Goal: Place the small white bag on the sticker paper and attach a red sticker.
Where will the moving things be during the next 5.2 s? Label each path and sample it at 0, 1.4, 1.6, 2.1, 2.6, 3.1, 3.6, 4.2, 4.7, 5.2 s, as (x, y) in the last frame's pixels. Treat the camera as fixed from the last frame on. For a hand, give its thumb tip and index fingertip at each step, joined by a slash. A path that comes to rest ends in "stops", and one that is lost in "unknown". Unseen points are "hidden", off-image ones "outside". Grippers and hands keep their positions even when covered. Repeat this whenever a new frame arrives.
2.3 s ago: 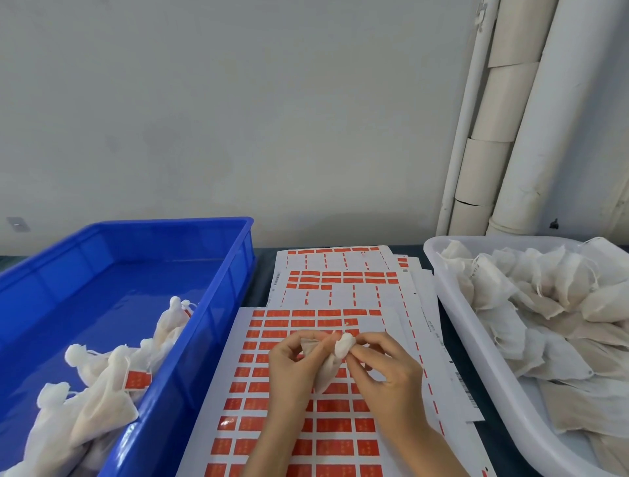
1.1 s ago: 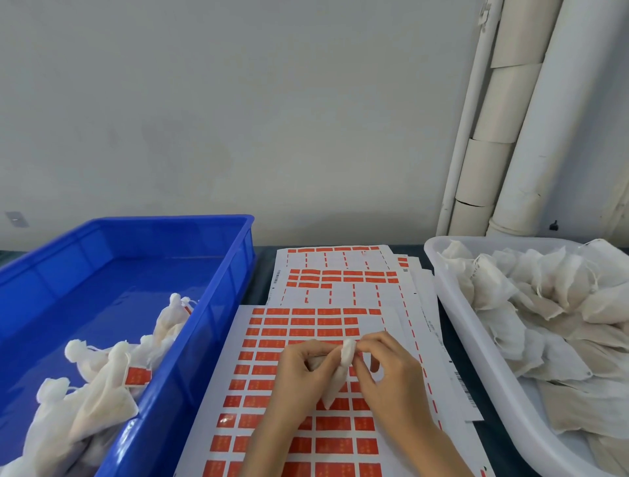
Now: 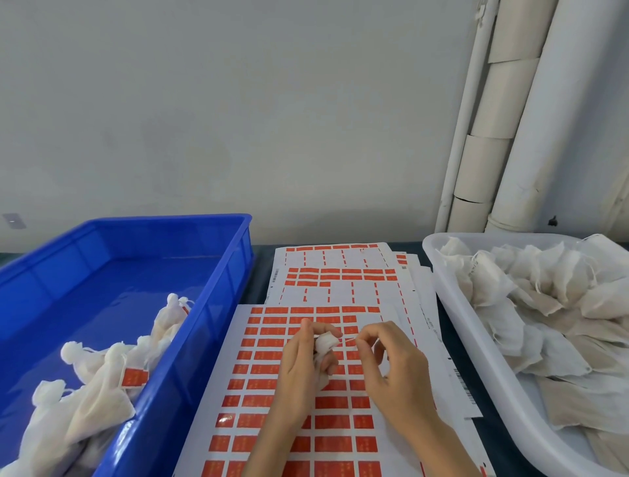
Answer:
small white drawstring bag: (324, 356) (325, 375) (324, 379) hidden hidden hidden hidden hidden hidden hidden
sheet of red stickers: (305, 403) (306, 390) (304, 386) (309, 385) (310, 388) (312, 392) stops
left hand: (313, 323)/(341, 336) (319, 336)/(337, 329) (321, 334)/(341, 334) (372, 299)/(364, 273) (375, 307)/(368, 288) (371, 315)/(371, 301) (364, 301)/(364, 295) (365, 308)/(365, 297) (366, 306)/(365, 297) (370, 312)/(366, 296)
right hand: (354, 344)/(355, 343) (376, 313)/(391, 298) (378, 298)/(395, 290) (381, 306)/(380, 298) (384, 309)/(380, 315) (383, 307)/(381, 312) (381, 308)/(377, 310) (378, 310)/(376, 315) (381, 307)/(379, 312) (376, 306)/(372, 309)

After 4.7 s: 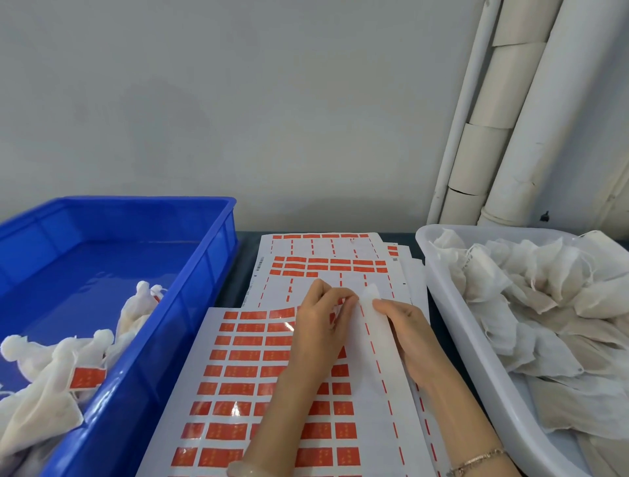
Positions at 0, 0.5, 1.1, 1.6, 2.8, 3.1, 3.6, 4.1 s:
red sticker: (354, 299) (357, 298) (360, 300) (357, 300) (351, 288) (331, 281) (348, 305) (358, 311)
left hand: (355, 299)/(354, 290) (358, 306)/(355, 289) (360, 304)/(359, 291) (356, 299)/(357, 286) (346, 285)/(347, 283) (325, 276)/(325, 278) (343, 296)/(346, 299) (331, 282)/(352, 288)
right hand: (370, 301)/(368, 306) (365, 300)/(361, 303) (372, 293)/(364, 307) (370, 299)/(366, 310) (370, 293)/(364, 299) (375, 294)/(370, 303) (346, 308)/(349, 290) (354, 303)/(343, 313)

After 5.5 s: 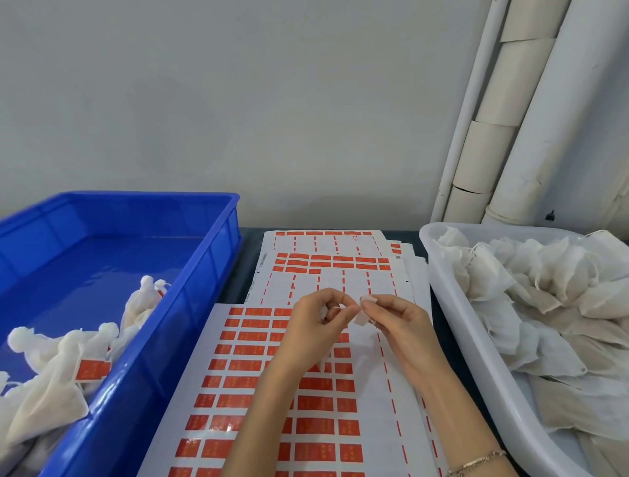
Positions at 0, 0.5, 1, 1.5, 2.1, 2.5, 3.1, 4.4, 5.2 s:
small white drawstring bag: (323, 354) (323, 356) (319, 353) (320, 355) (322, 356) (323, 352) (314, 355) (327, 348) (188, 348)
red sticker: (361, 316) (360, 313) (351, 300) (349, 300) (356, 300) (362, 309) (352, 312) (361, 309) (181, 358)
left hand: (360, 304)/(359, 304) (355, 303)/(357, 305) (346, 294)/(349, 299) (345, 295)/(347, 299) (350, 296)/(353, 300) (357, 302)/(361, 308) (343, 299)/(347, 312) (343, 300)/(359, 297) (155, 339)/(151, 329)
right hand: (361, 302)/(362, 296) (362, 299)/(356, 288) (353, 314)/(358, 302) (355, 313)/(356, 309) (362, 302)/(364, 286) (366, 305)/(367, 296) (359, 312)/(356, 302) (362, 306)/(365, 302) (122, 401)/(120, 369)

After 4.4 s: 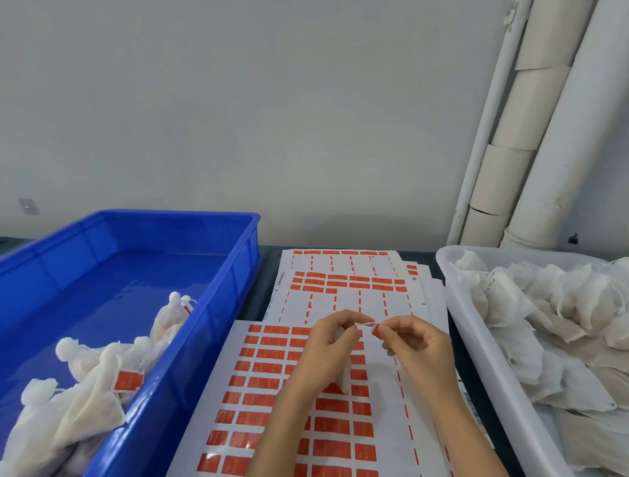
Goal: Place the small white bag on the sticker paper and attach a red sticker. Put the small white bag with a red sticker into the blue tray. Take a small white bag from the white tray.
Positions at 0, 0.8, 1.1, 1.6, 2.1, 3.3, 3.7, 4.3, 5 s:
small white drawstring bag: (342, 369) (225, 356) (178, 296) (164, 313) stops
red sticker: (377, 331) (215, 374) (154, 297) hidden hidden hidden hidden hidden hidden
left hand: (360, 322)/(376, 320) (192, 355)/(191, 346) (123, 297)/(140, 290) (292, 341)/(297, 302) outside outside/(622, 408) (600, 359)/(603, 379) (382, 427)/(383, 407) (341, 465)/outside
right hand: (379, 328)/(382, 324) (161, 411)/(162, 381) (123, 298)/(149, 312) (255, 365)/(262, 330) outside outside outside (387, 417)/(383, 398) (343, 468)/(336, 464)

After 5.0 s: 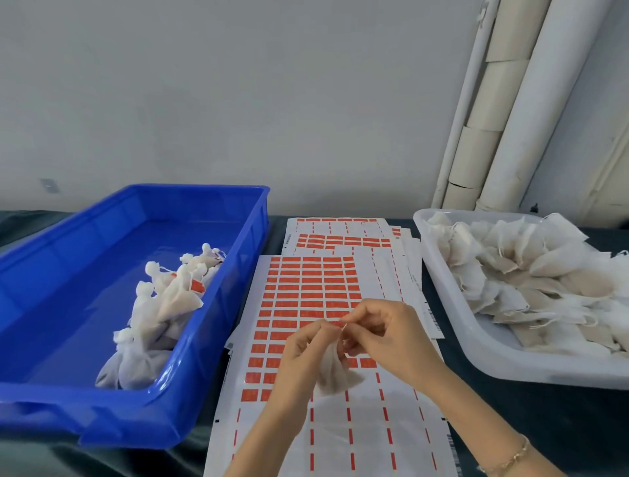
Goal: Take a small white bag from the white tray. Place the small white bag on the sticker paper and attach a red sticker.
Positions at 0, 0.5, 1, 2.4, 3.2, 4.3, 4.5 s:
small white drawstring bag: (334, 366) (340, 384) (331, 353) (334, 368) (338, 372) (345, 381) (346, 372)
left hand: (340, 323)/(353, 344) (345, 334)/(359, 354) (347, 352)/(344, 324) (326, 348)/(335, 348) (336, 348)/(346, 343) (337, 343)/(350, 341) (340, 332)/(360, 336)
right hand: (341, 326)/(337, 322) (372, 287)/(371, 283) (348, 376)/(343, 379) (338, 359)/(334, 346) (340, 363)/(339, 347) (359, 339)/(363, 337) (359, 334)/(361, 333)

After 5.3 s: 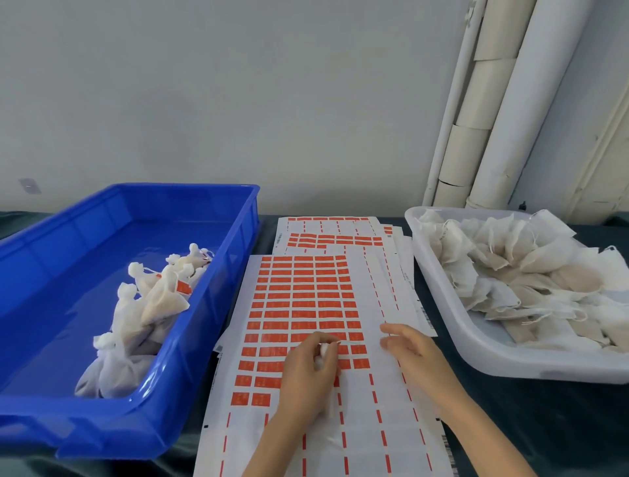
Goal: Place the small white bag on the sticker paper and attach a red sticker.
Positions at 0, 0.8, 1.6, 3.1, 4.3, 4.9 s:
small white drawstring bag: (324, 379) hidden (345, 354) (327, 346) (317, 370) (317, 369)
red sticker: (362, 364) (362, 364) (364, 358) (361, 356) (357, 323) (364, 316)
left hand: (338, 339)/(340, 336) (357, 355)/(361, 340) (370, 367)/(373, 353) (363, 351)/(361, 343) (315, 322)/(316, 313) (320, 327)/(323, 321)
right hand: (382, 336)/(379, 323) (377, 363)/(372, 344) (383, 359)/(374, 340) (386, 358)/(377, 341) (355, 309)/(324, 330) (365, 311)/(329, 341)

